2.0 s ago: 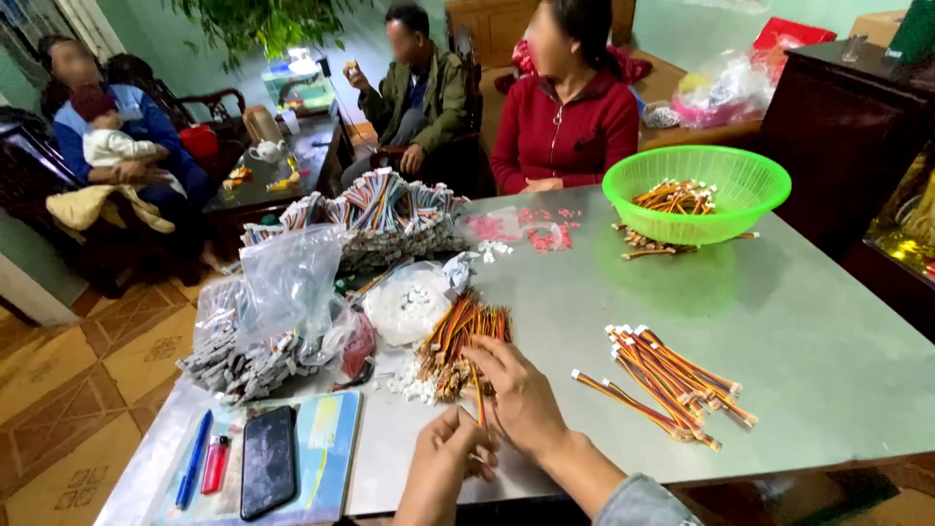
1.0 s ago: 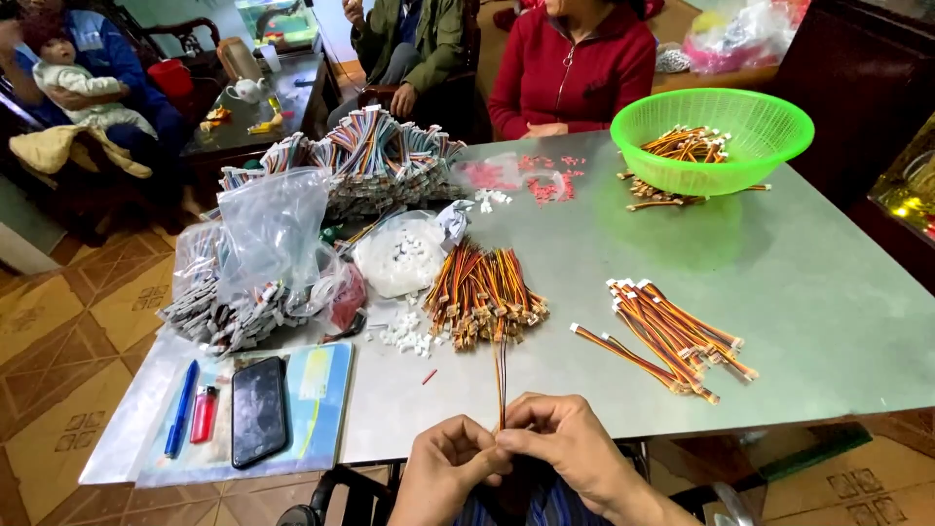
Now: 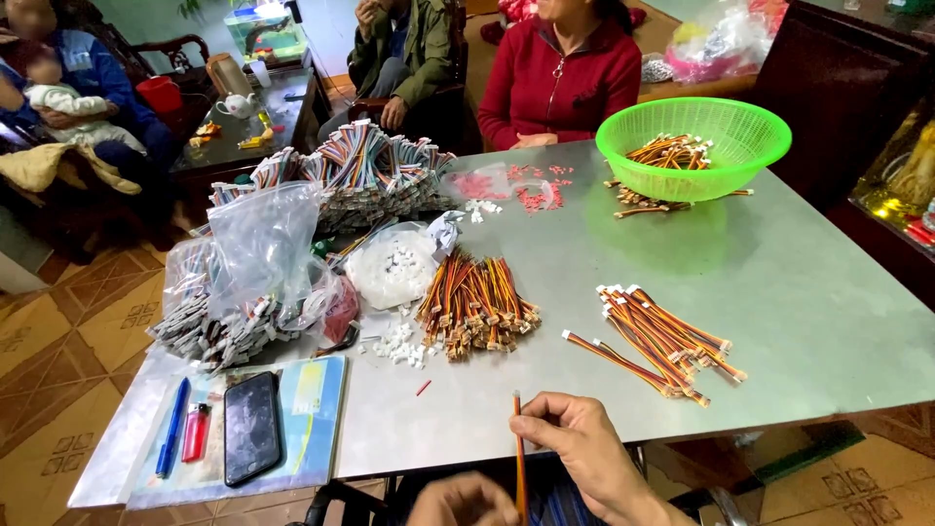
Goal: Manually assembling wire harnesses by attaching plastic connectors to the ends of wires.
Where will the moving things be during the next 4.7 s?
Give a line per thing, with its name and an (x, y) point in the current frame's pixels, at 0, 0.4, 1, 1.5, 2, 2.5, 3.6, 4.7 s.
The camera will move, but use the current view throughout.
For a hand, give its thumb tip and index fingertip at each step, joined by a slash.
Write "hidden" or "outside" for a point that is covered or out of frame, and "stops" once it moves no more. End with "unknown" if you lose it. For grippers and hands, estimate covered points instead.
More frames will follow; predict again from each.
orange, red and black wire set: (520, 459) (520, 498) (573, 429) (570, 434) (573, 437) (551, 444) (518, 437) (516, 436)
small white plastic connector: hidden hidden hidden hidden (418, 381) (481, 406) (498, 424) (497, 427)
left hand: (520, 508)/(514, 516) (504, 443)/(498, 452) (449, 426)/(421, 381) (430, 376)/(419, 371) (431, 384)/(426, 382) (479, 408)/(487, 404) (494, 421)/(504, 416) (493, 423)/(501, 421)
right hand: (510, 423)/(518, 433) (497, 465)/(509, 473) (538, 395)/(542, 404) (532, 400)/(538, 412) (531, 404)/(539, 416) (518, 419)/(519, 426) (517, 431)/(522, 443) (512, 427)/(514, 442)

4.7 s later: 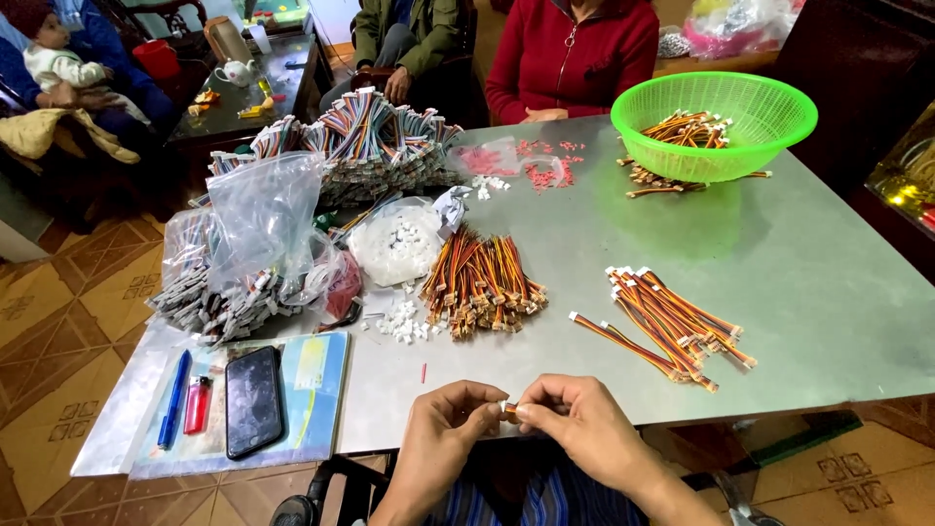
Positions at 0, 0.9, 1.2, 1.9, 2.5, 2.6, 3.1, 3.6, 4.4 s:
orange, red and black wire set: (523, 418) (525, 417) (527, 414) (603, 332) (608, 336) (608, 334) (622, 348) stops
orange, red and black wire set: hidden hidden hidden hidden (468, 297) (473, 303) (521, 350) (517, 368) (524, 447)
small white plastic connector: (504, 408) (508, 402) (512, 397) (558, 311) (572, 318) stops
left hand: (499, 404)/(508, 402) (502, 394)/(509, 404) (505, 388)/(512, 403) (511, 313)/(492, 305) (475, 289)/(471, 273) (473, 306)/(476, 284) (517, 396)/(493, 373) (517, 421)/(493, 377) (499, 427)/(498, 407)
right hand: (518, 408)/(520, 423) (510, 406)/(514, 422) (511, 405)/(513, 417) (607, 336)/(607, 348) (609, 343)/(618, 351) (610, 343)/(617, 348) (514, 390)/(513, 395) (501, 422)/(510, 429) (509, 422)/(528, 433)

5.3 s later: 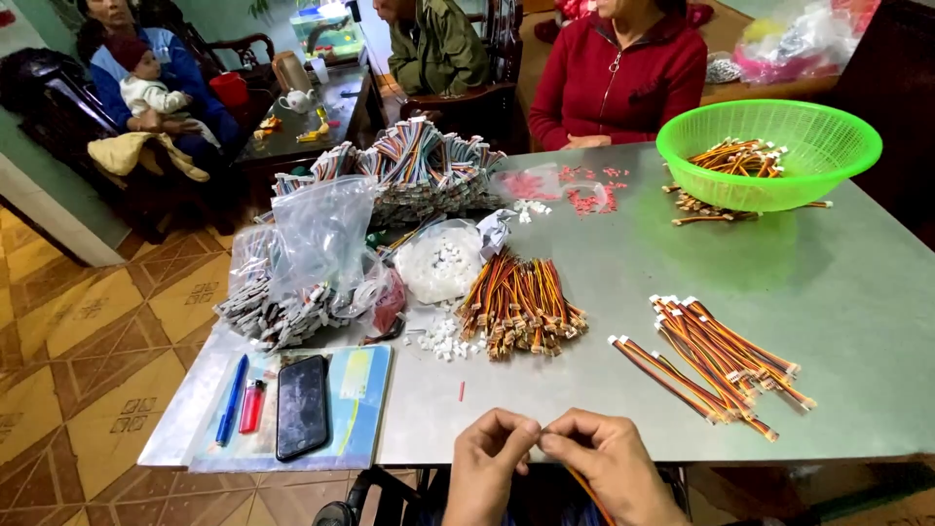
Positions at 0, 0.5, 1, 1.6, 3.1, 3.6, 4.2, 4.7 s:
orange, red and black wire set: (581, 485) (609, 452) (614, 475) (613, 484) (598, 480) (567, 494) (616, 477) (611, 485)
small white plastic connector: hidden hidden (521, 409) (538, 425) (546, 424) (509, 408) (523, 417) (536, 424)
left hand: (537, 421)/(534, 433) (455, 352)/(442, 359) (519, 413)/(524, 404) (532, 416)/(547, 413) (543, 420)/(541, 430) (523, 447)/(519, 466) (506, 411)/(506, 415) (531, 414)/(543, 417)
right hand: (541, 440)/(546, 452) (568, 413)/(574, 428) (559, 421)/(559, 431) (554, 434)/(552, 442) (550, 427)/(551, 442) (534, 464)/(531, 471) (555, 430)/(564, 444) (552, 434)/(549, 442)

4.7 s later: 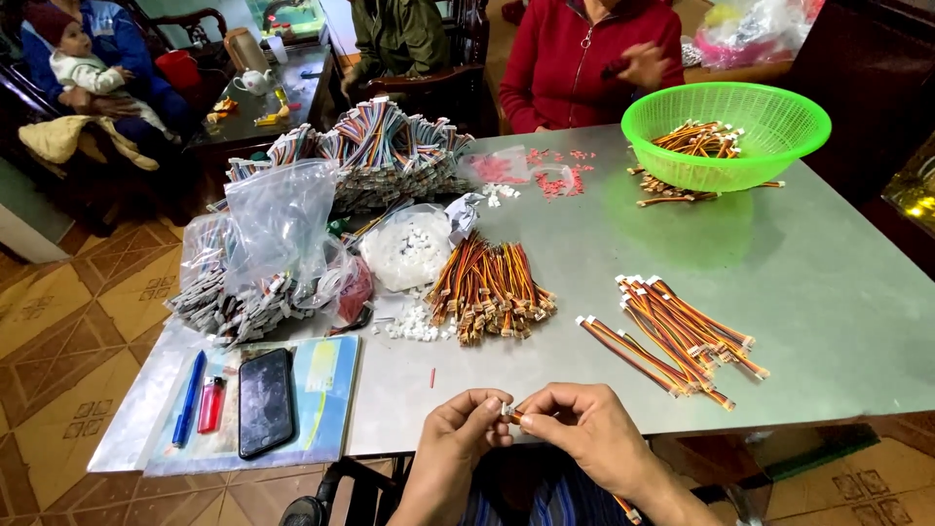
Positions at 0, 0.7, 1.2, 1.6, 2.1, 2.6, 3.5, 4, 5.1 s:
orange, red and black wire set: (579, 465) (587, 474) (585, 473) (575, 465) (577, 469) (557, 449) (601, 387) (642, 358) (647, 363)
orange, red and black wire set: hidden hidden hidden hidden hidden hidden hidden (507, 313) (515, 390)
small white plastic connector: (505, 409) (513, 416) (514, 419) (510, 414) (514, 414) (517, 406) (553, 356) (590, 319) (587, 315)
left hand: (499, 399)/(512, 402) (508, 411)/(520, 407) (508, 418)/(520, 411) (505, 411)/(517, 408) (509, 410)/(520, 408) (509, 397)/(516, 410) (512, 354)/(512, 359) (516, 346)/(506, 335) (505, 436)/(506, 427)
right hand: (521, 418)/(518, 427) (528, 422)/(533, 438) (520, 424)/(526, 437) (518, 420)/(517, 433) (520, 419)/(522, 433) (516, 414)/(518, 430) (564, 368)/(570, 387) (618, 351)/(624, 358) (532, 383)/(520, 342)

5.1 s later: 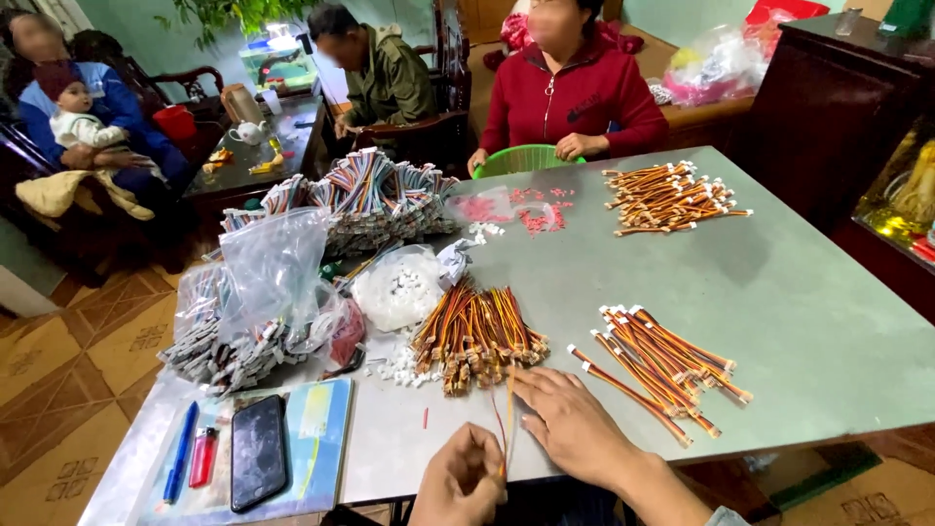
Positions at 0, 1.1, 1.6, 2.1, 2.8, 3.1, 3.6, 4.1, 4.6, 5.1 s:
orange, red and black wire set: (504, 428) (487, 418) (508, 427) (524, 481) outside (541, 507) (569, 472) (559, 472) (518, 460) (518, 460)
small white plastic connector: hidden hidden hidden hidden hidden hidden hidden (456, 417) (498, 449) (499, 448)
left hand: (496, 476)/(497, 467) (499, 489)/(479, 484) (512, 491)/(484, 465) (517, 517)/(503, 490) (509, 464)/(500, 474) (496, 447)/(492, 462) (396, 387)/(393, 388) (454, 425)/(456, 419) (493, 440)/(501, 440) (493, 440)/(502, 441)
right hand: (522, 419)/(508, 380) (492, 477)/(497, 478) (499, 459)/(501, 464) (514, 444)/(524, 458) (514, 484)/(530, 494) (502, 468)/(508, 478) (525, 442)/(531, 450) (516, 445)/(523, 457) (512, 459)/(510, 468) (512, 459)/(510, 467)

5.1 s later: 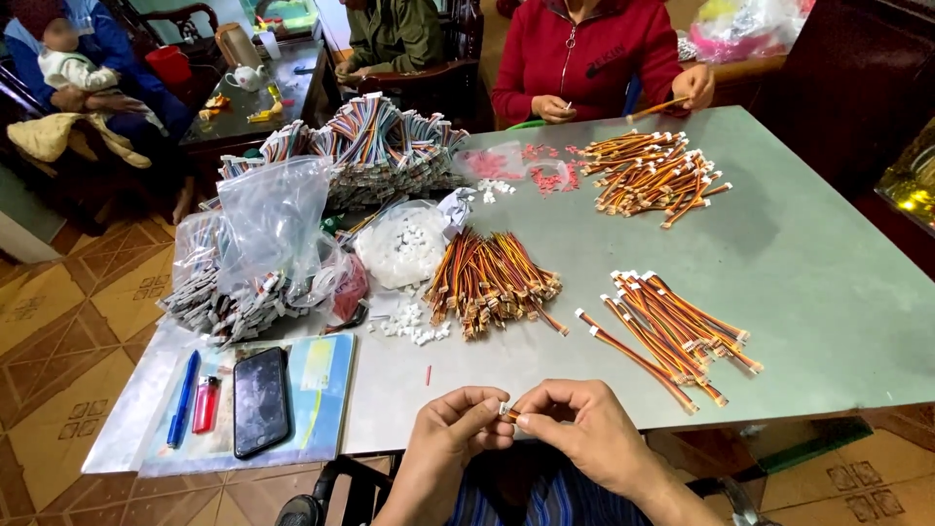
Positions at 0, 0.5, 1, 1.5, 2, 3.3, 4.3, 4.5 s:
right hand: (518, 420)/(515, 427) (521, 416)/(521, 430) (530, 423)/(537, 439) (525, 422)/(532, 435) (523, 419)/(528, 434) (517, 415)/(518, 428) stops

